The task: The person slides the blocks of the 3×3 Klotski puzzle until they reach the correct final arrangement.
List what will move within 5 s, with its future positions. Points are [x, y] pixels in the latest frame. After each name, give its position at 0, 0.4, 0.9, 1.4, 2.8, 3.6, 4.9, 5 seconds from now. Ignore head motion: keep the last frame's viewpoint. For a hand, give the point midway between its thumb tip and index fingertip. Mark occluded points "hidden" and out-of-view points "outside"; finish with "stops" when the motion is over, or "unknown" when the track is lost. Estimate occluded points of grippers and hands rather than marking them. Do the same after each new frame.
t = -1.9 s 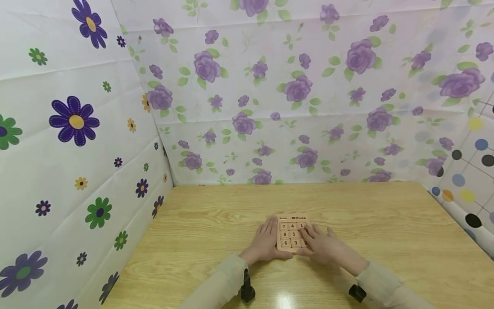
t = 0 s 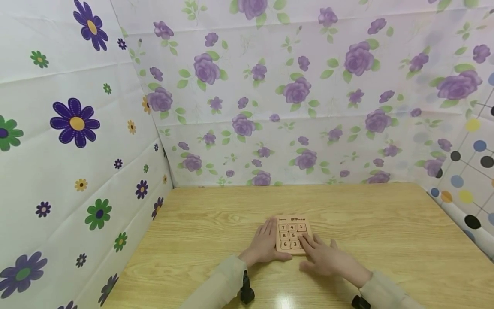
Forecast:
wooden number 3 tile: [295, 244] [295, 244] [295, 244] [295, 244] [302, 244] stops

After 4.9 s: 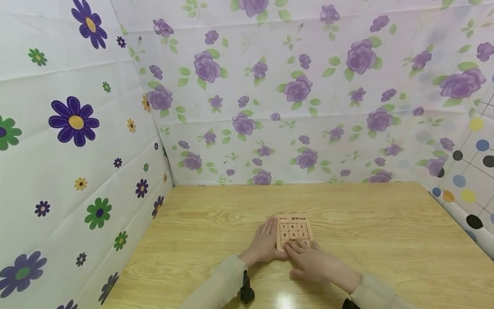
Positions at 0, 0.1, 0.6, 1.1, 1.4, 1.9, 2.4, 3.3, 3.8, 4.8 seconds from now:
wooden number 6 tile: [286, 244] [285, 244] [286, 244] [290, 244] [292, 244] [295, 244] [295, 243] hidden hidden [296, 243]
right hand: [283, 256] [281, 256] [282, 256] [286, 257] [288, 257] [291, 257] [291, 255] [280, 246] [279, 246] [280, 255]

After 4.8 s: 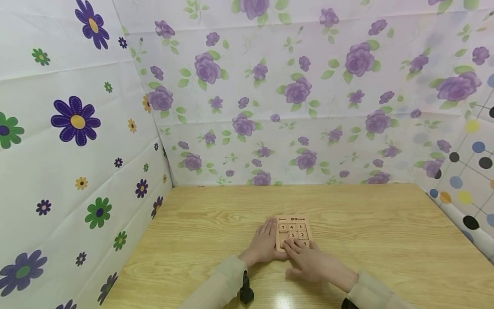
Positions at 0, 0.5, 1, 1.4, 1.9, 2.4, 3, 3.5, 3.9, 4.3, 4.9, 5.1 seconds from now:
right hand: [280, 255] [281, 259] [281, 258] [281, 249] [280, 242] [277, 237] [277, 240] [277, 244] [278, 246] [278, 246] [284, 238] [285, 235]

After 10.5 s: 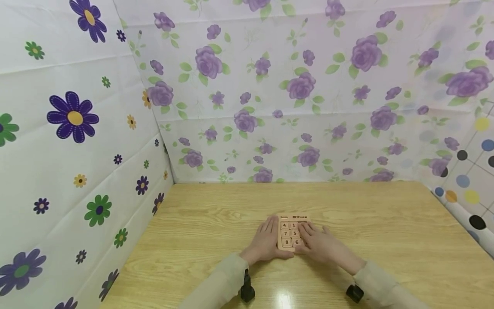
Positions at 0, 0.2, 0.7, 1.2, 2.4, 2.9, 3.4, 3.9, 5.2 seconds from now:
right hand: [293, 233] [295, 235] [297, 243] [297, 242] [294, 234] [295, 235] [298, 244] unknown

